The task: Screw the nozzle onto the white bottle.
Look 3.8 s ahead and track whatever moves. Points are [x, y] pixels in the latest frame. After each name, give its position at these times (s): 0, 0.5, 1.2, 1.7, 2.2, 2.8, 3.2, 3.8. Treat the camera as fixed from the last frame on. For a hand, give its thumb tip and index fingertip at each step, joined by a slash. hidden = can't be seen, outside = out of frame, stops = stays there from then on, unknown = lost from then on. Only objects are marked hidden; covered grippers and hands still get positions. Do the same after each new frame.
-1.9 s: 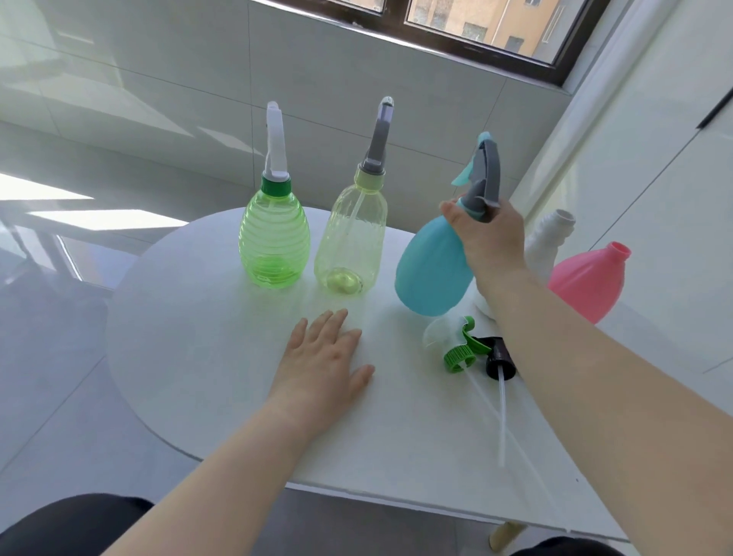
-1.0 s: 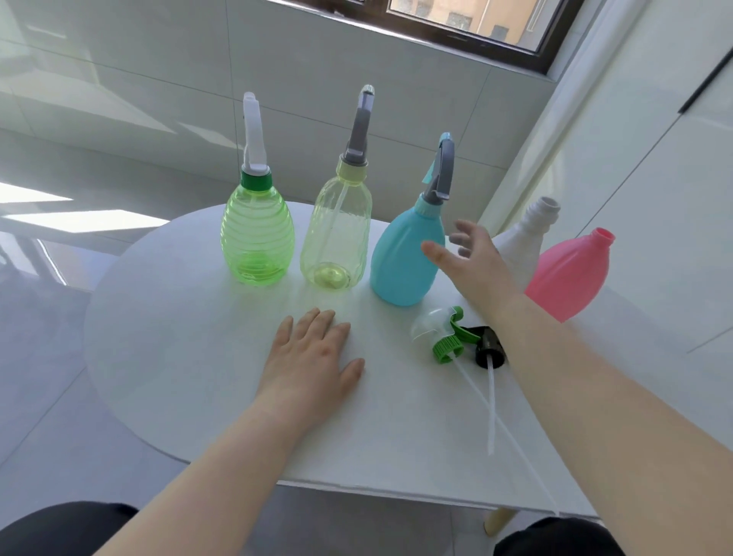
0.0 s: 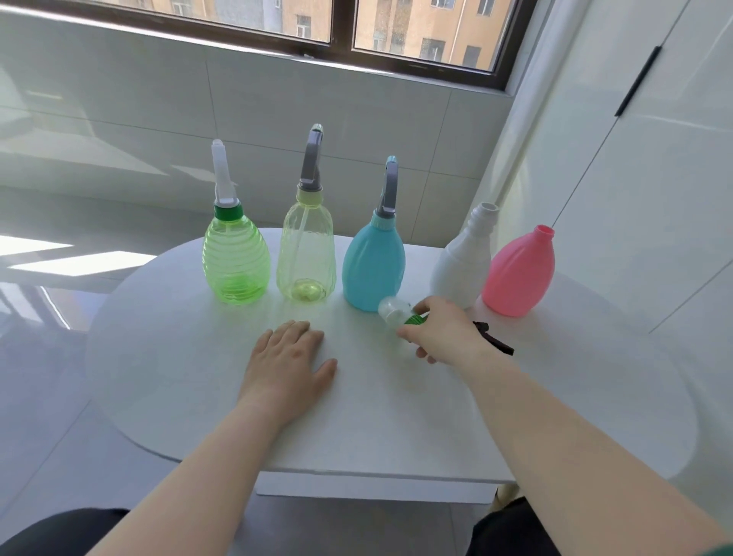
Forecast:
white bottle: [463, 261] [463, 261] [463, 261] [471, 263] [467, 270] [372, 334] [367, 339] [364, 346]
white and green spray nozzle: [400, 314] [464, 235] [615, 272] [609, 277] [633, 280] [650, 190] [560, 166] [398, 224]
left hand: [333, 349]/[323, 317] [334, 347]/[324, 316] [481, 272]/[450, 224] [497, 273]/[456, 219] [487, 282]/[476, 238] [398, 361]/[377, 301] [392, 365]/[371, 304] [385, 367]/[363, 309]
right hand: [395, 327]/[405, 315] [466, 256]/[458, 253] [602, 288]/[586, 272] [595, 293]/[583, 273] [619, 285]/[603, 272] [623, 192]/[614, 186] [518, 191]/[510, 176] [385, 275]/[375, 250]

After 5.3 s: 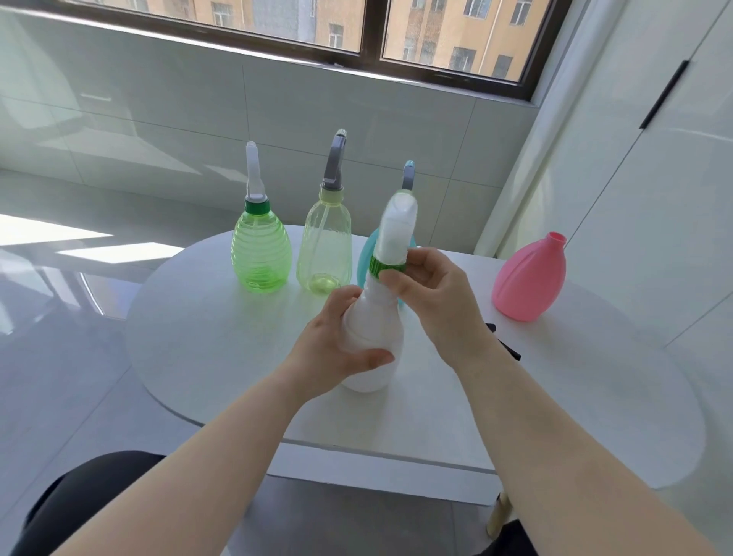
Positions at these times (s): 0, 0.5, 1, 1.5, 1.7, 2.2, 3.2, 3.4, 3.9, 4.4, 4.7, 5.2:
white bottle: [372, 335] [373, 333] [374, 332] [374, 332] [373, 332] [372, 331] [382, 331] [384, 330] [384, 329] [463, 263] [455, 266] [448, 273]
white and green spray nozzle: [395, 233] [396, 234] [391, 231] [397, 233] [397, 232] [398, 234] [405, 230] [408, 230] [408, 231] [513, 169] [496, 187] [480, 194]
left hand: [393, 357]/[372, 295] [392, 354]/[374, 293] [392, 356]/[376, 292] [392, 354]/[376, 291] [393, 356]/[377, 291] [392, 354]/[376, 291] [395, 364]/[376, 297] [395, 362]/[377, 295] [400, 363]/[376, 297] [372, 361]/[361, 321] stops
right hand: [374, 275]/[387, 257] [380, 267]/[388, 249] [377, 268]/[388, 260] [378, 268]/[394, 258] [366, 269]/[400, 253] [364, 269]/[394, 254] [358, 268]/[372, 270] [360, 269]/[369, 270] [363, 264]/[376, 267] [467, 204]/[481, 194] [459, 215]/[471, 208] [445, 226]/[459, 216]

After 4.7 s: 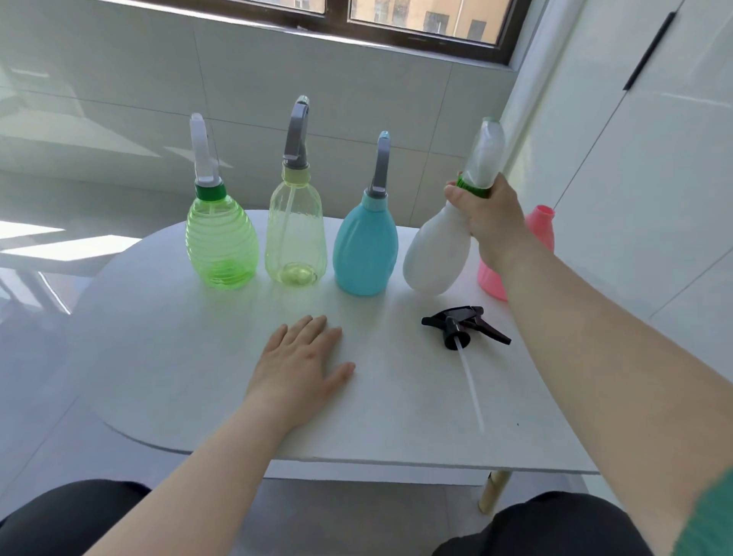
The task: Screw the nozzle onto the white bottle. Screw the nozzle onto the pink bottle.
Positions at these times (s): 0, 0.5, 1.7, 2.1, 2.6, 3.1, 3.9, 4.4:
white bottle: [440, 248] [431, 254] [449, 235] stops
white and green spray nozzle: [482, 157] [464, 166] stops
pink bottle: [521, 252] [521, 252] [521, 252] [521, 252] [610, 257] [675, 272] [566, 354] [522, 351]
black spray nozzle: [462, 324] [462, 324] [547, 289] [713, 294] [711, 300] outside outside [572, 233]
left hand: [351, 352]/[340, 311] [351, 353]/[341, 311] [341, 347]/[341, 317] [488, 316]/[498, 299] [551, 271]/[506, 211] [550, 291]/[534, 231] [450, 360]/[433, 273] [439, 362]/[423, 275]
right hand: [442, 190]/[455, 183] [427, 203]/[442, 192] [497, 291]/[495, 293] [626, 309]/[626, 306] [626, 315]/[629, 311] [668, 322]/[668, 314] [638, 214]/[645, 204] [469, 279]/[470, 256]

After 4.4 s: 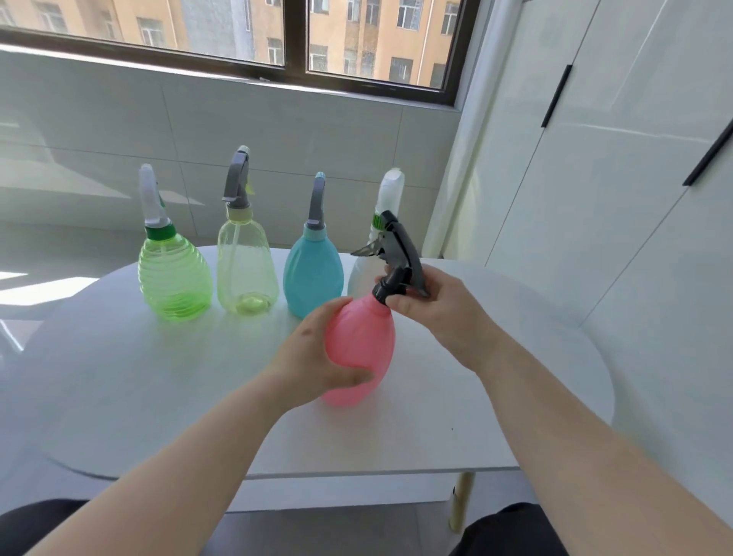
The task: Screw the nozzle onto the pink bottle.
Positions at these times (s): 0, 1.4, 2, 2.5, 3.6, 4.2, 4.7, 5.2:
pink bottle: [359, 347] [346, 354] [344, 348] [336, 343] stops
black spray nozzle: [396, 256] [369, 270] [369, 268] [353, 264] [334, 273] [333, 256] [348, 257] [354, 252]
left hand: [370, 375]/[355, 297] [358, 376]/[338, 300] [355, 368]/[336, 297] [337, 364]/[327, 304] [340, 365]/[325, 306] [341, 362]/[322, 307] [344, 363]/[324, 306] [351, 361]/[327, 306]
right hand: [385, 298]/[382, 277] [347, 306]/[359, 293] [367, 282]/[364, 276] [391, 314]/[359, 275] [328, 297]/[332, 270] [332, 293]/[328, 279] [328, 294]/[331, 275] [324, 280]/[329, 289]

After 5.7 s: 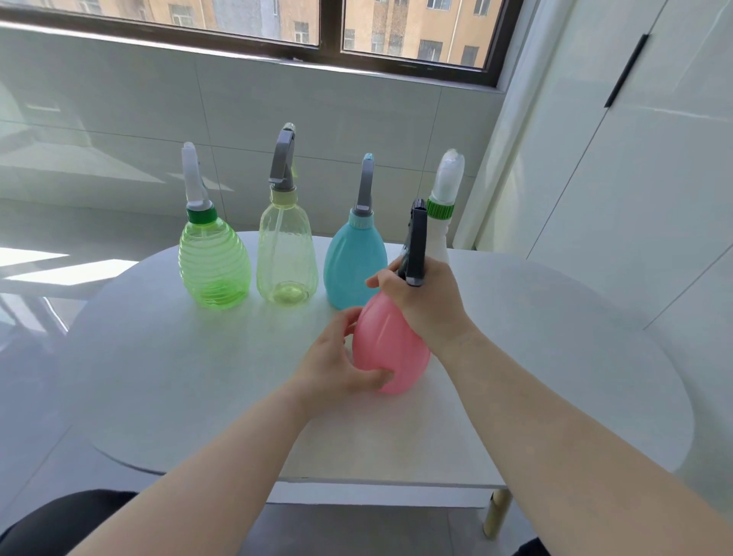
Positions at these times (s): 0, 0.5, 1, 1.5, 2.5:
pink bottle: [391, 340] [389, 344] [392, 345] [392, 343] [491, 288]
black spray nozzle: [416, 243] [416, 247] [416, 249] [419, 253] [524, 215]
left hand: [393, 379]/[376, 316] [406, 377]/[375, 305] [408, 377]/[371, 302] [419, 391]/[374, 295] [381, 358]/[365, 323]
right hand: [379, 274]/[375, 281] [379, 276]/[382, 288] [382, 281]/[391, 299] [381, 285]/[397, 277] [492, 240]/[501, 232]

